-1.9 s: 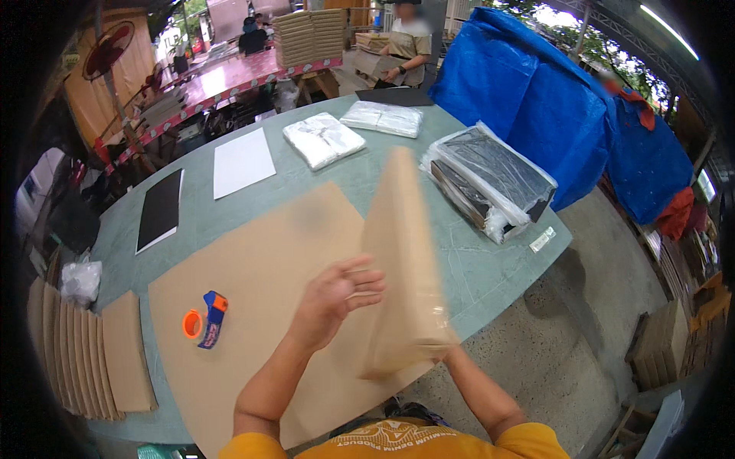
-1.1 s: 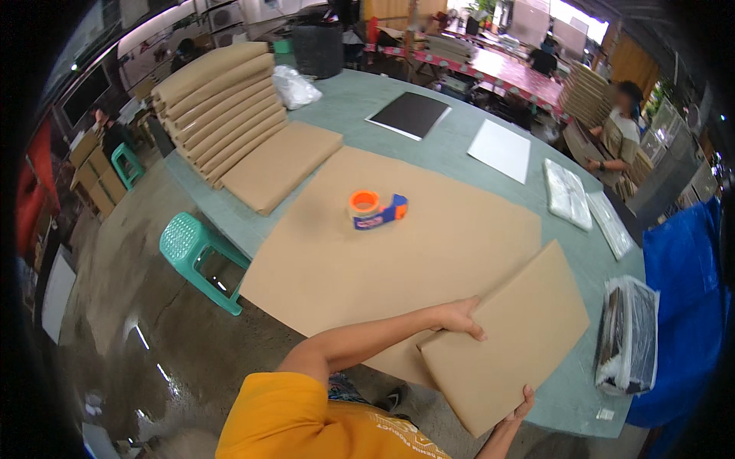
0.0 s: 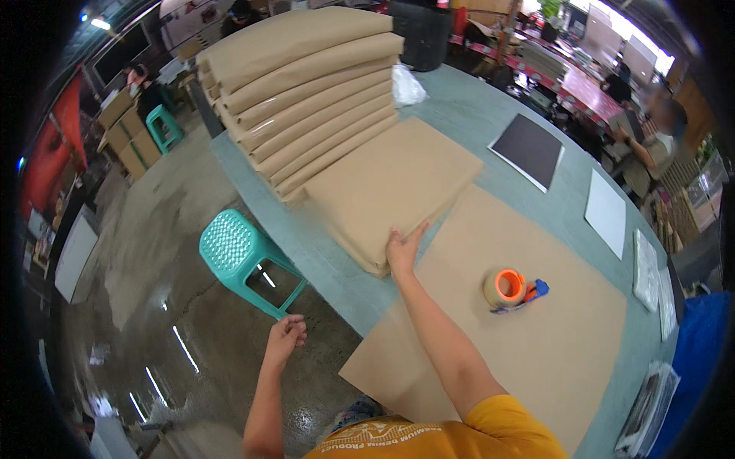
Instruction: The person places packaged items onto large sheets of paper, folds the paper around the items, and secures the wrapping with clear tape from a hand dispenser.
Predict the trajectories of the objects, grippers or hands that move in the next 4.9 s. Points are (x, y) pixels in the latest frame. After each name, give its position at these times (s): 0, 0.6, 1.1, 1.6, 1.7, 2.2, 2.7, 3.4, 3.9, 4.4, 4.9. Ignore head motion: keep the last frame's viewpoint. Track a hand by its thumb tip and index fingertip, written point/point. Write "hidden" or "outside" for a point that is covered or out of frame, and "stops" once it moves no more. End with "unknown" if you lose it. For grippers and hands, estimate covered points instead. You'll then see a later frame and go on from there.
blue and orange tape dispenser: (512, 290) (512, 290) (512, 290) (512, 290) (512, 290) (512, 290) (512, 290) (512, 290) (512, 290) (512, 290) (515, 246)
stack of plastic-wrapped black sheets: (650, 410) (650, 410) (650, 410) (650, 410) (650, 410) (650, 410) (650, 418) (625, 448) (622, 434) (628, 371) (618, 371)
large brown paper sheet: (500, 327) (503, 332) (497, 333) (544, 353) (542, 355) (567, 358) stops
left hand: (301, 325)/(302, 319) (421, 188)/(415, 174) (477, 171)/(472, 159) (535, 237)/(550, 223) (552, 300)/(571, 292) (552, 413)/(564, 408) (562, 451)/(572, 440) (622, 451)/(618, 445) (614, 455)/(626, 428) (579, 379)/(588, 363) (501, 265)/(507, 244)
right hand: (395, 230)/(426, 222) outside outside outside outside outside (631, 455)/(625, 452) outside (634, 449)/(625, 441) (645, 425)/(648, 408) (633, 426)/(637, 412)

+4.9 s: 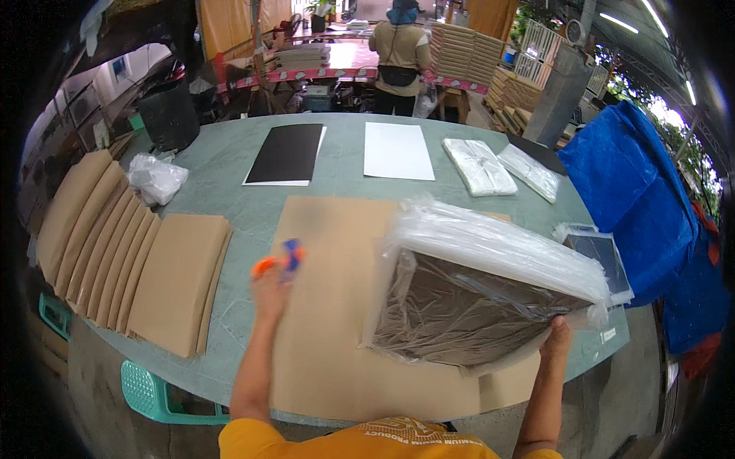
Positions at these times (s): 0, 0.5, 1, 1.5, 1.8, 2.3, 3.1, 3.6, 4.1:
blue and orange tape dispenser: (278, 263) (234, 281) stops
stack of plastic-wrapped black sheets: (485, 287) (479, 273) (430, 286) (409, 294) (420, 270) (410, 305) (411, 305) (413, 307) (434, 312)
large brown paper sheet: (367, 310) (367, 310) (367, 310) (367, 310) (367, 310) (367, 310) (445, 336) (421, 335) (425, 333)
left hand: (288, 282)/(278, 264) (396, 258)/(399, 261) (322, 306)/(301, 267) (347, 333)/(339, 321) (353, 308)/(348, 315) (365, 308)/(347, 327) (367, 313)/(344, 330) (367, 312)/(344, 330) (516, 312)/(505, 320)
right hand: (555, 322)/(557, 297) (548, 316)/(534, 286) (496, 310)/(513, 277) (446, 347)/(465, 321) (456, 326)/(462, 317) (460, 359)/(477, 354) (539, 395)/(541, 389) (542, 347)/(545, 341) (520, 335)/(524, 336)

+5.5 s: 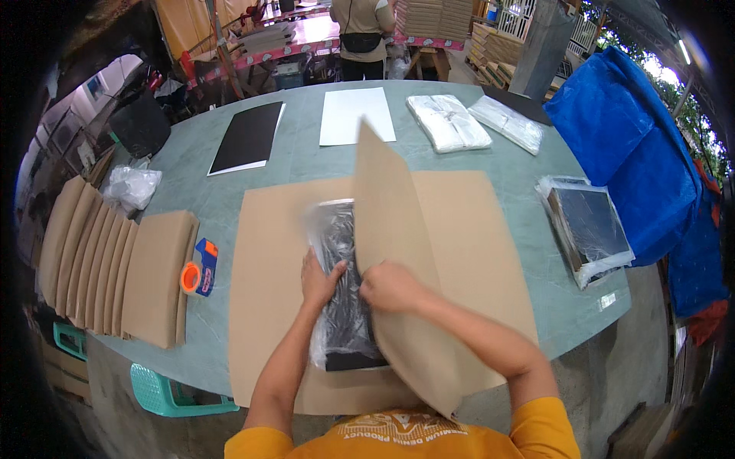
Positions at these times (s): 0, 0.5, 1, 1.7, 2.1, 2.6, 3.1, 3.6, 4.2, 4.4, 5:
stack of plastic-wrapped black sheets: (341, 287) (322, 273) (321, 274) (321, 268) (321, 277) (325, 286) stops
large brown paper sheet: (373, 287) (358, 282) (363, 275) (362, 268) (351, 280) (330, 287) (346, 294) (338, 297) (346, 294) (325, 300) (348, 294)
left hand: (343, 265)/(311, 248) (341, 279)/(313, 263) (339, 273)/(309, 254) (338, 270)/(313, 252) (342, 267)/(316, 250) (252, 297)/(242, 290) (239, 310)/(233, 304) (235, 305)/(232, 305) (234, 295)/(242, 291) (231, 296)/(233, 290) (238, 297)/(236, 296)
right hand: (365, 286)/(375, 287) (335, 312)/(346, 316) (432, 291)/(439, 305) (395, 269)/(413, 248) (378, 277)/(395, 247) (388, 278)/(404, 249) (379, 276)/(395, 246) (384, 273)/(399, 244) unknown

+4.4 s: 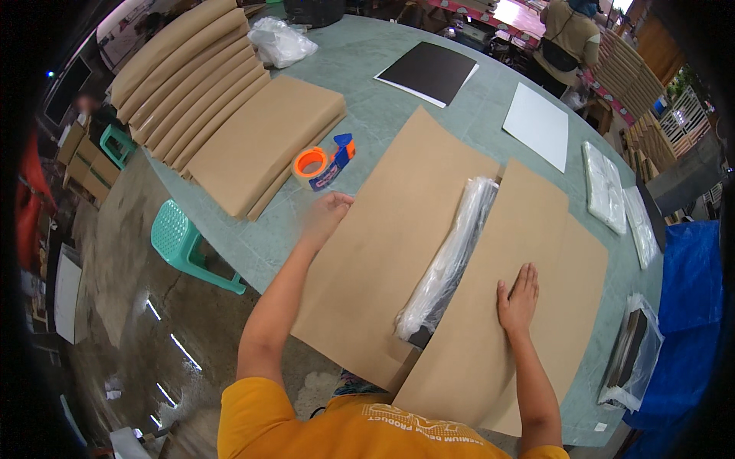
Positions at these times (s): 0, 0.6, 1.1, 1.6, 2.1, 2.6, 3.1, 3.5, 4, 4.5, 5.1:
blue and orange tape dispenser: (323, 163) (323, 163) (323, 163) (323, 163) (323, 163) (323, 163) (323, 163) (323, 163) (328, 161) (535, 204) (556, 230)
large brown paper sheet: (465, 281) (468, 282) (464, 280) (464, 282) (464, 284) (484, 287) (467, 282) (470, 278) (478, 290) (478, 279) (463, 282)
left hand: (347, 206)/(351, 201) (354, 212)/(350, 208) (349, 219)/(342, 211) (351, 210)/(343, 204) (348, 207)/(345, 207) (508, 274)/(493, 278) (509, 307)/(494, 304) (442, 305)/(434, 284) (369, 166)/(360, 144) (534, 208)/(528, 188) (547, 245)/(550, 221)

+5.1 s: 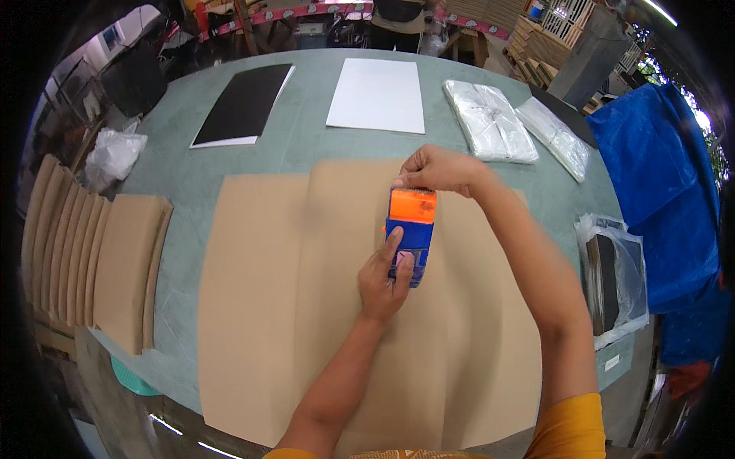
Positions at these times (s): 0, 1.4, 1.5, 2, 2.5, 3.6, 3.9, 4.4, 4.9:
blue and orange tape dispenser: (408, 235) (419, 371) (416, 397) outside (232, 389) stops
large brown paper sheet: (373, 298) (373, 298) (373, 298) (373, 298) (373, 298) (365, 322) (369, 320) (377, 306) (376, 318)
left hand: (408, 256)/(395, 227) (441, 384)/(405, 356) (436, 412)/(401, 384) outside (293, 443)/(268, 438) outside (362, 374)/(353, 344) (321, 438)/(320, 422) (319, 427)/(320, 417)
right hand: (393, 183)/(401, 191) (376, 244)/(384, 211) (374, 249)/(384, 209) (376, 261)/(390, 210) outside/(394, 450) (385, 453)/(399, 426) (286, 443)/(301, 420) (353, 414)/(365, 398) (443, 435)/(432, 435)

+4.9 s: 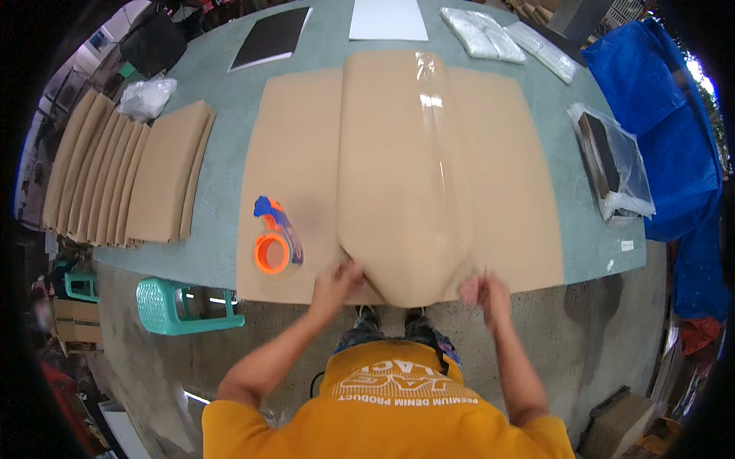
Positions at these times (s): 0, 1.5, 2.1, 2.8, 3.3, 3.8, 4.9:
blue and orange tape dispenser: (276, 239) (276, 239) (276, 239) (272, 228) (424, 201) (363, 197) (234, 162)
large brown paper sheet: (404, 178) (397, 164) (399, 154) (400, 147) (403, 139) (402, 144) (401, 146)
left hand: (361, 273)/(360, 269) (366, 280)/(387, 260) (387, 244)/(386, 233) (279, 234)/(253, 209) (423, 214)/(434, 188) (379, 205)/(380, 185) (266, 175)/(274, 165)
right hand: (482, 273)/(471, 279) (422, 254)/(398, 209) (445, 243)/(436, 208) (400, 198)/(392, 201) (452, 191)/(436, 185) (438, 200)/(459, 188) (401, 197)/(445, 171)

